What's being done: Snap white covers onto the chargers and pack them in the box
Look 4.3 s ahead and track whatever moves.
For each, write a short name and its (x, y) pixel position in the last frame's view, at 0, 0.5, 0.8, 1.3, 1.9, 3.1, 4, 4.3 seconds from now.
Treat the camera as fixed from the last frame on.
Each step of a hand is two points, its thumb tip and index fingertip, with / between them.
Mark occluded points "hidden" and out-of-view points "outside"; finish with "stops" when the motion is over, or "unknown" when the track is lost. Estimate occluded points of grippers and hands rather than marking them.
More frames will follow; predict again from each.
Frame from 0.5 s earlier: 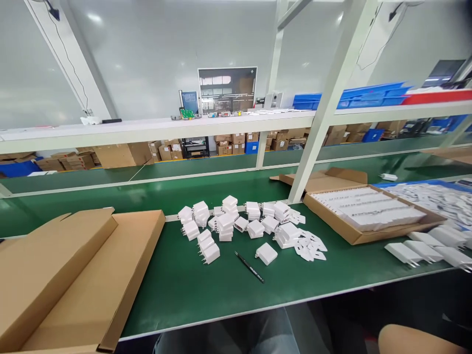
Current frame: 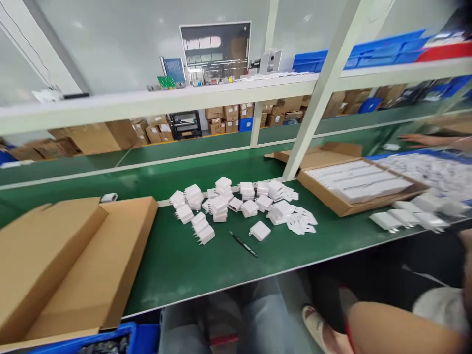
white charger: (206, 233) (206, 233) (215, 242) (202, 272) (202, 274) (218, 297) (223, 296) (225, 297)
white charger cover: hidden hidden (296, 230) (293, 243) (297, 241) (217, 299) (224, 310) (226, 311)

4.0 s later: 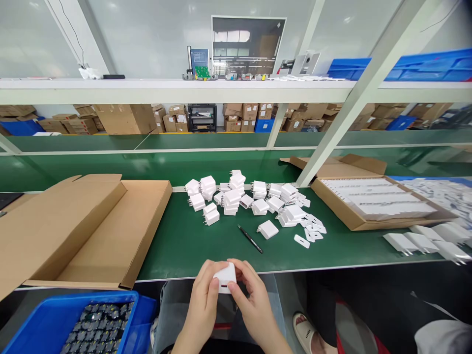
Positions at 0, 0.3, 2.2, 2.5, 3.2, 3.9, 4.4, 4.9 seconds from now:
white charger: (225, 276) (226, 278) hidden (179, 240) (224, 257) (219, 253) (91, 247) hidden
white charger cover: (225, 287) (226, 289) hidden (181, 245) (223, 268) (216, 266) hidden hidden

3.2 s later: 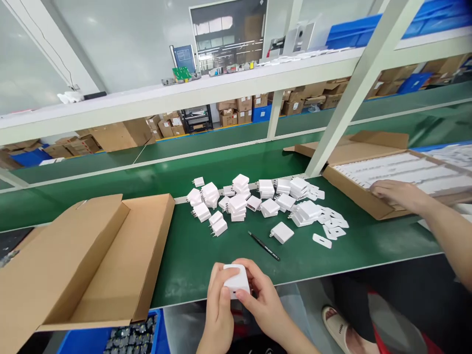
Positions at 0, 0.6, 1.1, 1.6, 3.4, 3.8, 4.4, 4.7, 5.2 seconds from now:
white charger: (236, 279) (231, 275) (97, 284) hidden (83, 293) stops
white charger: hidden hidden hidden hidden (184, 182) (184, 182) (196, 164) (199, 189) (224, 246)
white charger cover: (322, 241) (322, 241) (322, 241) (322, 241) (322, 241) (322, 241) (309, 245) (313, 242) (315, 244)
left hand: (225, 284)/(238, 275) (211, 259)/(225, 250) (108, 279)/(100, 277) (80, 311)/(80, 304) unknown
right hand: (236, 290)/(231, 270) (234, 292)/(228, 259) (239, 258)/(238, 243) (239, 266)/(234, 259) (246, 266)/(239, 268) (306, 242)/(308, 235) (306, 238)/(307, 234) (307, 237)/(308, 238) (309, 243)/(313, 240)

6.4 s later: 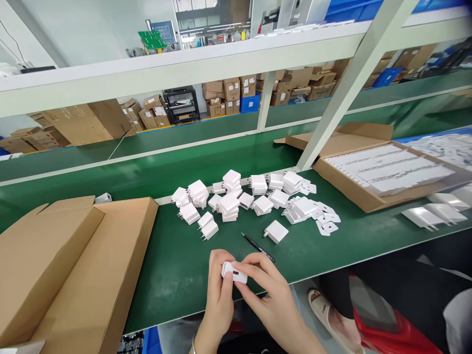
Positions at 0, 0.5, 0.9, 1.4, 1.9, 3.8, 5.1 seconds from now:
white charger: (232, 270) (235, 272) (236, 263) (236, 264) (234, 264) hidden (43, 332)
white charger: (209, 229) (209, 229) (209, 229) (209, 229) (209, 229) (209, 229) (217, 269)
white charger cover: hidden hidden hidden hidden hidden (326, 226) (234, 263)
left hand: (226, 268)/(235, 265) (226, 273)/(234, 266) (224, 267)/(236, 256) (226, 272)/(236, 262) (221, 266)/(232, 256) unknown
right hand: (243, 279)/(233, 267) (240, 268)/(231, 264) (237, 269)/(235, 255) (238, 268)/(231, 258) (232, 274)/(232, 256) (315, 237)/(321, 226) (240, 266)/(234, 266)

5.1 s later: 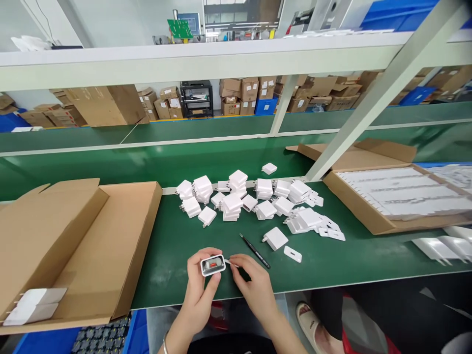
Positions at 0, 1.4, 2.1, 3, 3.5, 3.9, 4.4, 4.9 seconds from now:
white charger: (212, 265) (214, 270) (217, 267) (217, 266) (187, 248) (180, 242) (178, 249) (178, 249)
white charger cover: (229, 262) (214, 272) (218, 276) (220, 280) (189, 257) (184, 258) (178, 259) (178, 259)
white charger: (207, 215) (207, 215) (207, 215) (207, 215) (207, 215) (207, 215) (214, 231) (209, 278)
white charger cover: (293, 254) (293, 254) (293, 254) (293, 254) (293, 255) (303, 261) (307, 267) (239, 287)
left hand: (213, 271)/(209, 259) (206, 273)/(216, 267) (211, 268)/(222, 262) (208, 264)/(211, 247) (184, 248)/(186, 244) (184, 236)/(182, 229) (215, 238)/(215, 225) (217, 276)/(209, 266)
right hand: (235, 265)/(229, 264) (218, 270)/(213, 261) (220, 270)/(216, 255) (225, 279)/(225, 250) (298, 261)/(299, 255) (308, 262)/(310, 255) (306, 271)/(305, 264) (242, 292)/(240, 280)

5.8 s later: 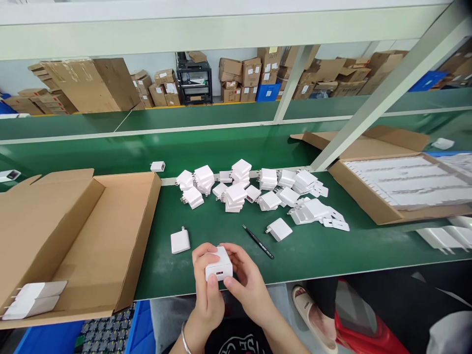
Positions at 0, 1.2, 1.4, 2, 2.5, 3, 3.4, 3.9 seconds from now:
white charger: (219, 264) (226, 267) (226, 268) (219, 267) (203, 265) (209, 281) (210, 266) (207, 277)
white charger cover: (219, 272) (227, 281) (227, 283) (220, 278) (203, 279) (211, 297) (211, 275) (207, 291)
left hand: (208, 273)/(216, 261) (219, 281)/(230, 264) (219, 284)/(228, 263) (213, 274)/(224, 264) (199, 279)/(209, 263) (206, 297)/(216, 276) (200, 273)/(218, 261) (201, 288)/(213, 267)
right hand: (223, 277)/(221, 249) (224, 279)/(224, 251) (224, 282)/(224, 251) (225, 269)/(219, 253) (203, 281)/(205, 249) (219, 293)/(211, 261) (216, 267)/(211, 253) (220, 283)/(209, 257)

